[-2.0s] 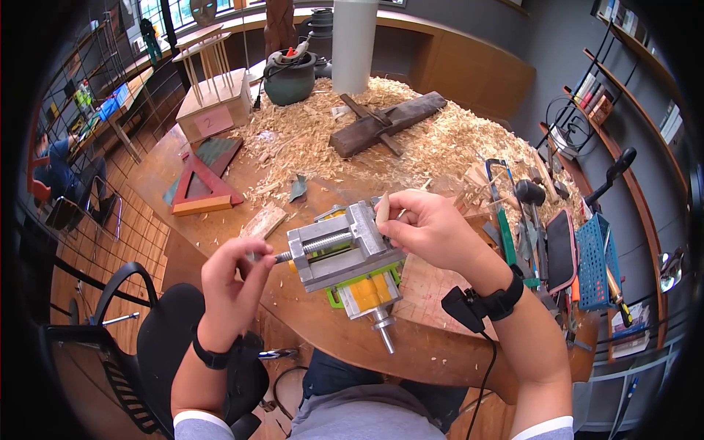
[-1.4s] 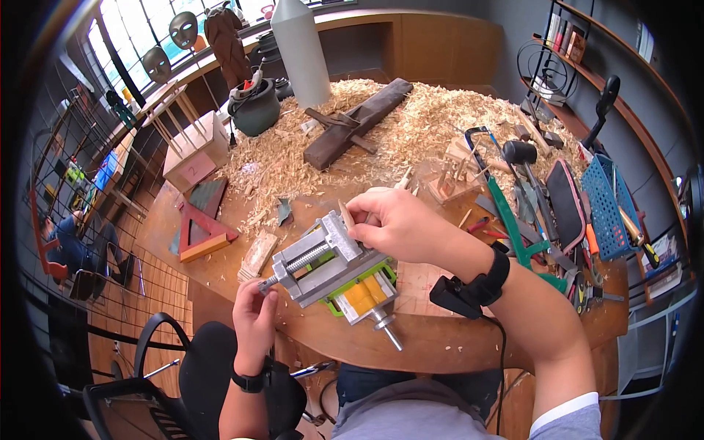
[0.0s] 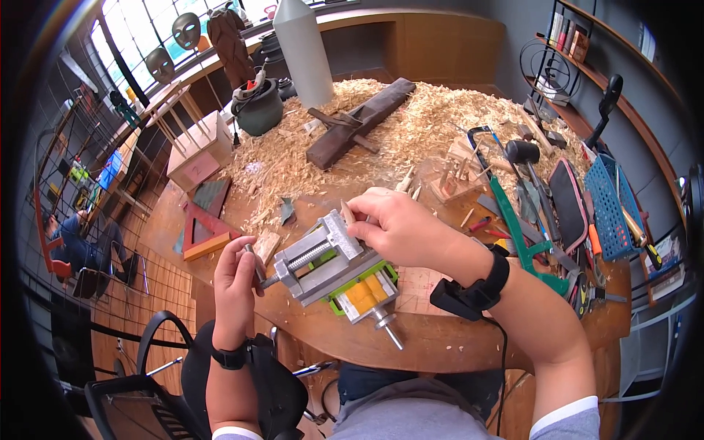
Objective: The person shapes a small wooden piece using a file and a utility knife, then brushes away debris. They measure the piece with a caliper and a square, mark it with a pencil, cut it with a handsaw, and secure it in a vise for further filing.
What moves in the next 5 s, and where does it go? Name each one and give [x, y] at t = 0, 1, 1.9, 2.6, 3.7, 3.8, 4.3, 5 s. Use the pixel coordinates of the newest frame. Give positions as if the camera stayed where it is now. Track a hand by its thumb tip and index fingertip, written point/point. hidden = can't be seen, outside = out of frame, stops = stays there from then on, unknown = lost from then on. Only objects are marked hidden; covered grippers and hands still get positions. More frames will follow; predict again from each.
small tapered wooden piece: [348, 214] [350, 222] [347, 206] [350, 200] [344, 213] stops
metal vise crank handle: [254, 269] [261, 295] [259, 291] [259, 292] [264, 285] [261, 286] [253, 267] [258, 298]
left hand: [249, 255]/[252, 238] [282, 316]/[263, 280] [279, 298]/[271, 271] [277, 297]/[270, 272] [275, 289]/[280, 276] [270, 288]/[279, 275] [267, 279]/[258, 253] [265, 310]/[268, 286]
right hand: [354, 230]/[349, 219] [357, 234]/[347, 226] [348, 201]/[339, 194] [341, 213]/[346, 210] [338, 233]/[350, 225] [338, 233]/[352, 226] [337, 229]/[351, 224] [337, 227]/[353, 225]

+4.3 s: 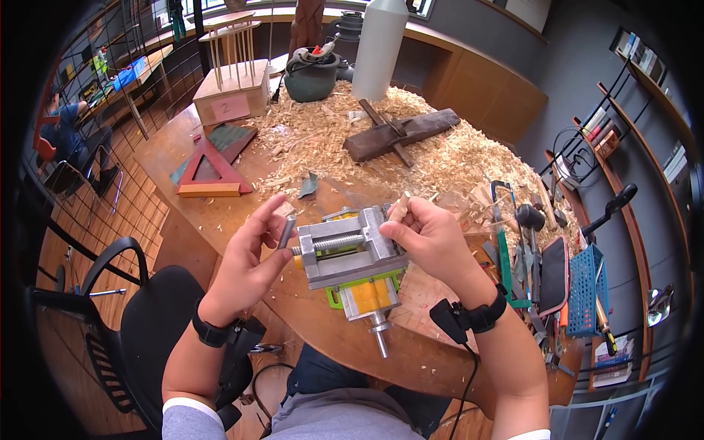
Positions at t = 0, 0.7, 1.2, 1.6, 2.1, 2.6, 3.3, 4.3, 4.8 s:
metal vise crank handle: [286, 233] [278, 268] [279, 269] [279, 267] [297, 278] [297, 278] [299, 279] [282, 279] [269, 271]
left hand: [290, 250]/[291, 220] [278, 282]/[286, 257] [291, 290]/[292, 252] [290, 287]/[290, 249] [319, 257]/[322, 200] [392, 229]/[397, 209] [288, 249]/[289, 225] [278, 249]/[292, 256] [282, 277]/[289, 245]
right hand: [383, 226]/[393, 226] [385, 225]/[397, 227] [384, 225]/[397, 228] [385, 226]/[393, 225] [425, 294]/[428, 269] [437, 317]/[441, 296] [403, 228]/[400, 202] [400, 222]/[401, 218] [401, 222]/[401, 218]

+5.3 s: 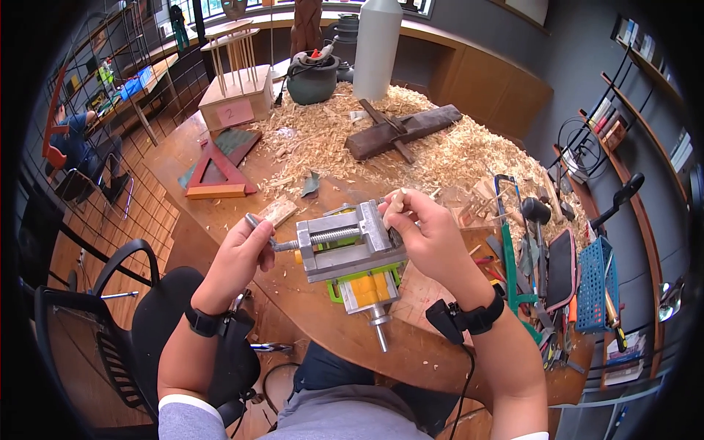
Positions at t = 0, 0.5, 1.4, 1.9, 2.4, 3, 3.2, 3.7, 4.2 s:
small tapered wooden piece: [394, 207] [394, 205] [416, 208] [406, 196] [392, 206] stops
metal vise crank handle: [260, 230] [278, 254] [273, 260] [266, 250] [282, 270] [279, 247] [277, 240] [263, 225] [283, 267]
left hand: [268, 225]/[274, 231] [284, 263]/[288, 248] [284, 267]/[290, 254] [278, 257]/[287, 245] [284, 277]/[292, 269] [281, 255]/[283, 244] [278, 243]/[284, 230] [268, 228]/[266, 200] [295, 288]/[294, 277]
right hand: [392, 216]/[389, 207] [392, 215]/[389, 205] [414, 211]/[398, 192] [391, 208]/[389, 200] [379, 225]/[381, 218] stops

